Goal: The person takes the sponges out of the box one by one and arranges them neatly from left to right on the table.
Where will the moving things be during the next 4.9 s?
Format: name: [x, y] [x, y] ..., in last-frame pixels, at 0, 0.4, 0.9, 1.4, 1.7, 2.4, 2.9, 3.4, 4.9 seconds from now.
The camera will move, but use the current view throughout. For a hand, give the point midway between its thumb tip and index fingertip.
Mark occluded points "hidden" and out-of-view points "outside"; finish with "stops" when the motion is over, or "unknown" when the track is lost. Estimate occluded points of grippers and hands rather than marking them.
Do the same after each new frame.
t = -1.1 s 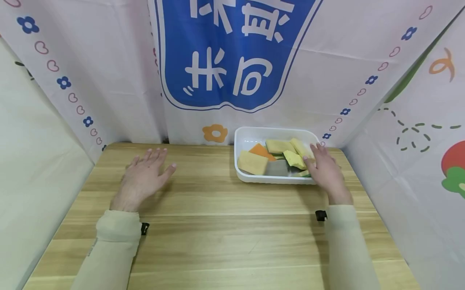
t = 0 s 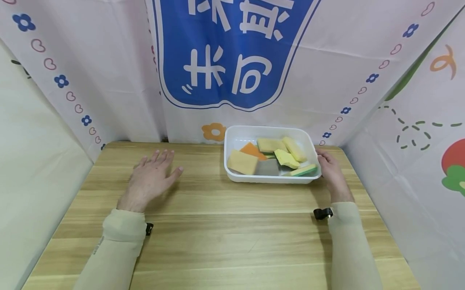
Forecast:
orange and yellow sponge: [242, 163] [242, 163] [242, 163] [242, 163] [242, 163] [250, 166] [248, 160] [235, 143] [177, 145]
left hand: [172, 159] [179, 161] [214, 161] [238, 161] [244, 157] [244, 162] [239, 155] [221, 139] [166, 145]

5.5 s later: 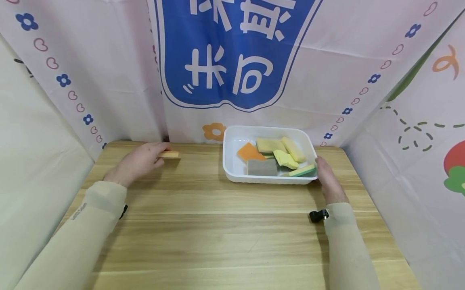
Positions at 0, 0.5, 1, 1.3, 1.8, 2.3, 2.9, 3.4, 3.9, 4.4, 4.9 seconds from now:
orange and yellow sponge: [169, 155] [171, 164] stops
left hand: [162, 155] [161, 167] [161, 171] [164, 172] [189, 165] [219, 163] [238, 165] [242, 165] [243, 166] [243, 166] [241, 163]
right hand: [311, 157] [308, 157] [302, 157] stops

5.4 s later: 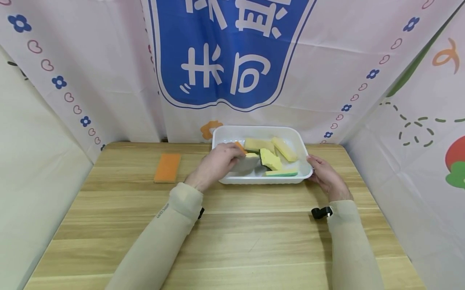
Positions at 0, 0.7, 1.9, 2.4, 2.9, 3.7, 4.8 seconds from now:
gray and yellow sponge: [246, 163] [247, 156] [244, 154] [246, 143] [236, 136] [202, 139] [197, 160]
left hand: [236, 158] [236, 151] [233, 153] [234, 148] [223, 142] [193, 147] [194, 173]

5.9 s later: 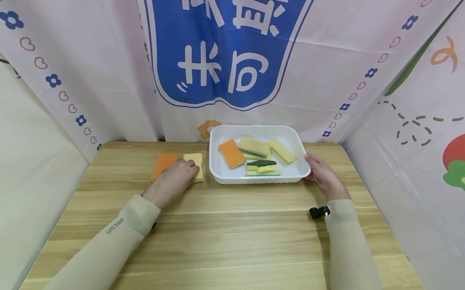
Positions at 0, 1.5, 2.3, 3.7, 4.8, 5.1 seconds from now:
wavy dark green and yellow sponge: [262, 166] [262, 166] [267, 166] [254, 157] [200, 174] [184, 183]
left hand: [188, 176] [222, 162] [258, 166] [242, 156] [187, 177] [173, 185]

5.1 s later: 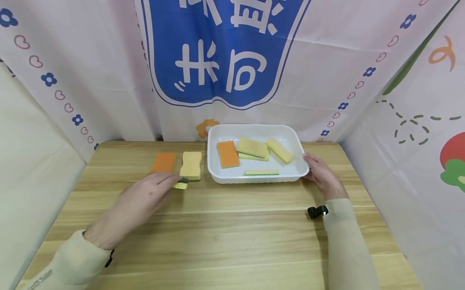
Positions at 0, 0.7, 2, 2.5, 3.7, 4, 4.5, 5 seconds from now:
wavy dark green and yellow sponge: [181, 184] [163, 194] [159, 207] stops
left hand: [170, 185] [154, 195] [155, 219] [179, 211] [245, 178] [250, 173] [255, 170] [255, 172]

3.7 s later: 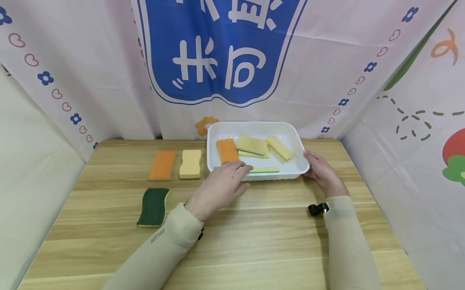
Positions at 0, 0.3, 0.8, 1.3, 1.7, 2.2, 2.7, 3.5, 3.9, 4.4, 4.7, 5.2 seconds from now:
bright green and yellow sponge: [263, 170] [263, 170] [264, 170] [267, 169] [269, 169] [263, 162] [243, 158] [218, 170] [204, 179] [198, 184] [196, 185] [197, 188]
left hand: [244, 176] [250, 171] [254, 168] [255, 170] [255, 169] [250, 161] [229, 160] [199, 174] [186, 181] [174, 187] [171, 186] [174, 192]

